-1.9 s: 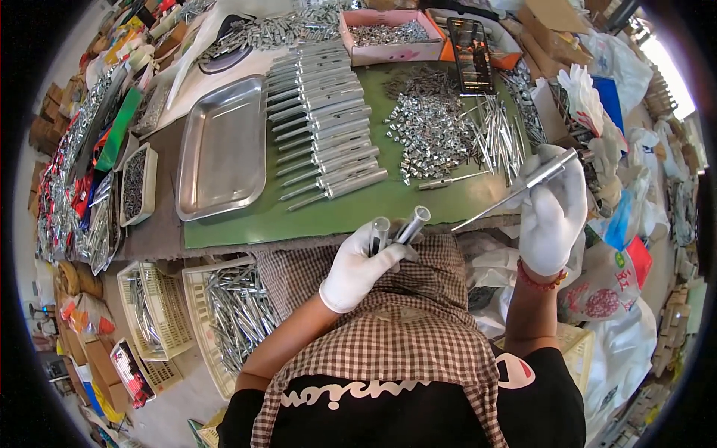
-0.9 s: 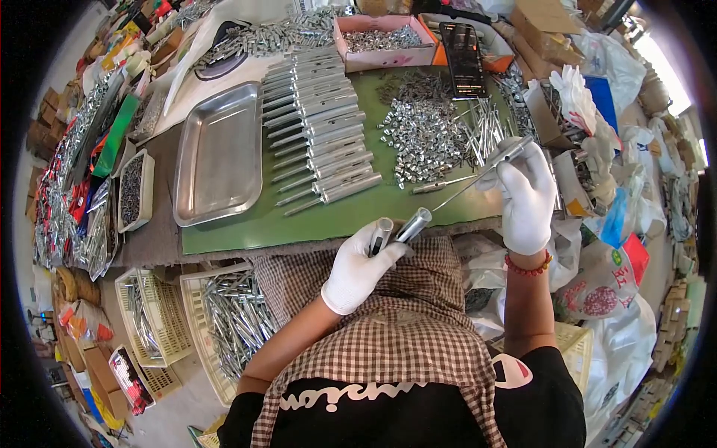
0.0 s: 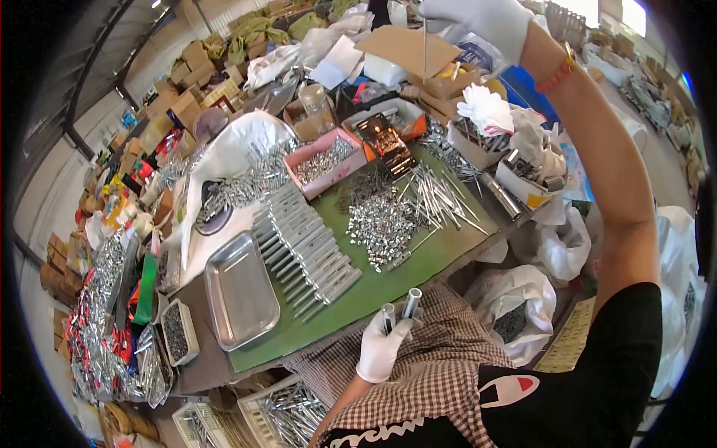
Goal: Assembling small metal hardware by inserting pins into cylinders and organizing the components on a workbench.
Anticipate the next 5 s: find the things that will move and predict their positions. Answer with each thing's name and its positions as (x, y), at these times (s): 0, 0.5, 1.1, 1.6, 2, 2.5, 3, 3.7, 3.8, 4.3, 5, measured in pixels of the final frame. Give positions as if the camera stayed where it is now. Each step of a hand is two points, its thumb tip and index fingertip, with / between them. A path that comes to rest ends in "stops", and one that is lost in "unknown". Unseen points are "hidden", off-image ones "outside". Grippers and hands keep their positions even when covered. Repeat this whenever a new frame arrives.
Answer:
thin steel pin: (426, 54) outside outside hidden (459, 209) (468, 220) (474, 218) stops
thin steel pin with cylinder sleeve: (406, 256) (406, 256) (406, 256) (406, 256) (406, 256) (406, 256) (401, 258) (407, 245) (422, 244) (424, 243) (401, 278)
hollow metal tube with narrow stem: (411, 305) (410, 308) (411, 309) (422, 319) (397, 309) (402, 309) (412, 309) (393, 303) (394, 301) (396, 306) (401, 307)
hollow metal tube with narrow stem: (388, 318) (386, 321) (388, 323) (396, 331) (377, 326) (380, 323) (389, 322) (371, 319) (372, 317) (373, 323) (376, 323)
left hand: (408, 321)/(408, 305) (409, 325)/(406, 305) (410, 327)/(411, 309) (417, 336)/(417, 314) (399, 329)/(401, 317) (399, 322)/(400, 310) (408, 321)/(411, 311) (392, 321)/(394, 306) (391, 320)/(392, 306) (393, 324)/(392, 311) (394, 325)/(393, 308)
right hand: (422, 10)/(423, 7) outside unknown

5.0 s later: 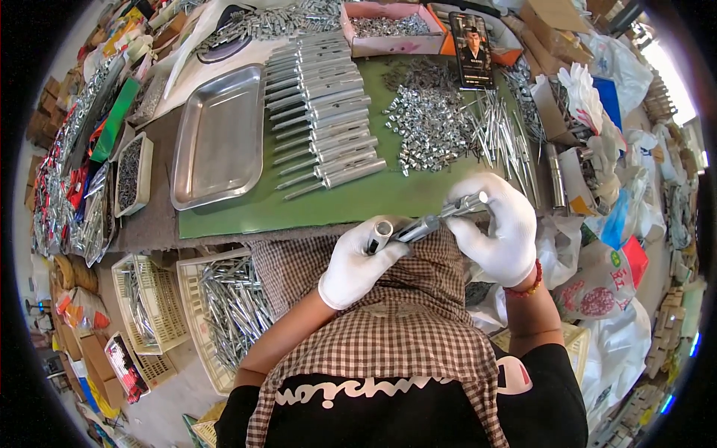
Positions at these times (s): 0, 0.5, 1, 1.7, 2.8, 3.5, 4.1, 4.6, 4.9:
thin steel pin: (530, 185) (530, 185) (530, 185) (530, 185) (530, 185) (530, 171) (500, 196) (500, 194) (553, 159)
hollow metal tube with narrow stem: (416, 231) (418, 230) (418, 233) (346, 113) hidden hidden hidden hidden hidden
hollow metal tube with narrow stem: (379, 236) (382, 237) (378, 241) (318, 201) (350, 204) (374, 191) (391, 182) stops
left hand: (401, 250)/(404, 226) (406, 250)/(407, 234) (403, 252)/(405, 236) (338, 203)/(340, 187) (352, 207)/(356, 192) (410, 202)/(423, 179) (474, 201)/(481, 187) (473, 196)/(481, 183) (477, 179)/(477, 166)
right hand: (456, 219)/(459, 201) (450, 220)/(451, 201) (419, 250)/(414, 222) (367, 116)/(369, 99) (451, 144)/(454, 137) (537, 173)/(540, 174) (524, 187)/(528, 185) (530, 182)/(534, 180) (556, 178)/(553, 163)

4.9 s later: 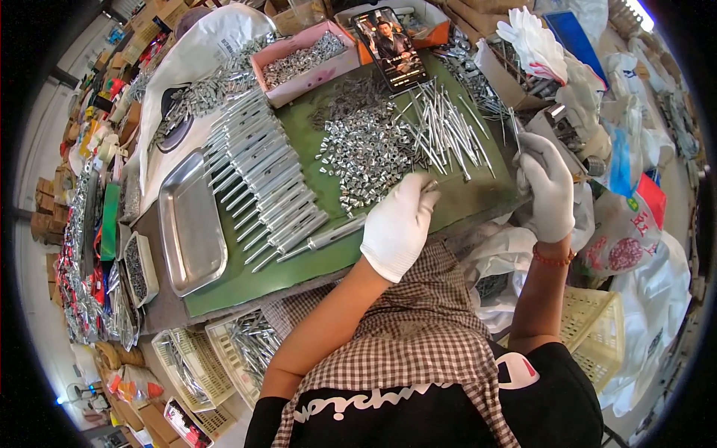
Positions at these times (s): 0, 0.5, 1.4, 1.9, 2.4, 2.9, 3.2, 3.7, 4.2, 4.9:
short metal cylinder sleeve: hidden (417, 176) (420, 175) (423, 190) (422, 190) (418, 196) (423, 198) (423, 225) (414, 226) (416, 223)
thin steel pin: (516, 137) (488, 172) (469, 168) (496, 150) (529, 175) hidden hidden hidden hidden hidden
left hand: (431, 194)/(427, 179) (417, 183)/(417, 174) (417, 180)/(426, 182) (421, 196)/(425, 194) (421, 194)/(424, 193) (416, 201)/(420, 198) (422, 208)/(427, 199) (416, 235)/(416, 221) (410, 235)/(408, 226) (408, 235)/(406, 223)
right hand: (524, 158)/(518, 140) (479, 176)/(474, 166) (478, 163)/(487, 157) (492, 149)/(480, 149) (530, 159)/(524, 162) (659, 213)/(661, 205) (657, 161)/(660, 160) (466, 182)/(461, 177) (437, 154)/(441, 146) (469, 213)/(464, 205)

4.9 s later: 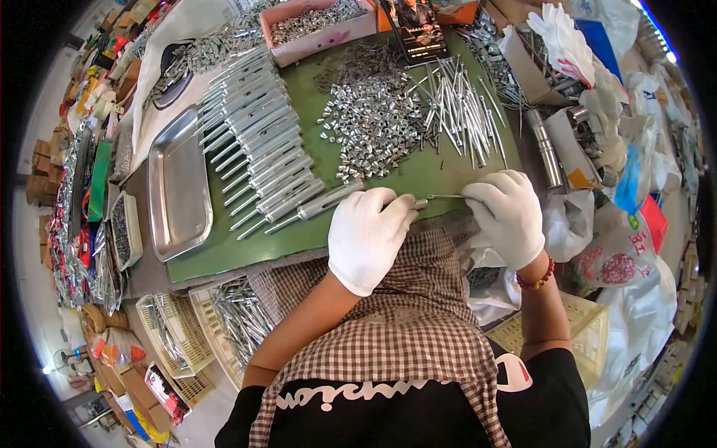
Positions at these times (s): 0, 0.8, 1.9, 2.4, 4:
thin steel pin: (450, 196) (444, 198) (433, 198) (443, 196) hidden
right hand: (477, 201)/(473, 192) (467, 197)/(465, 190) (448, 195)/(431, 180) (458, 179)/(447, 169) (435, 206)/(430, 197)

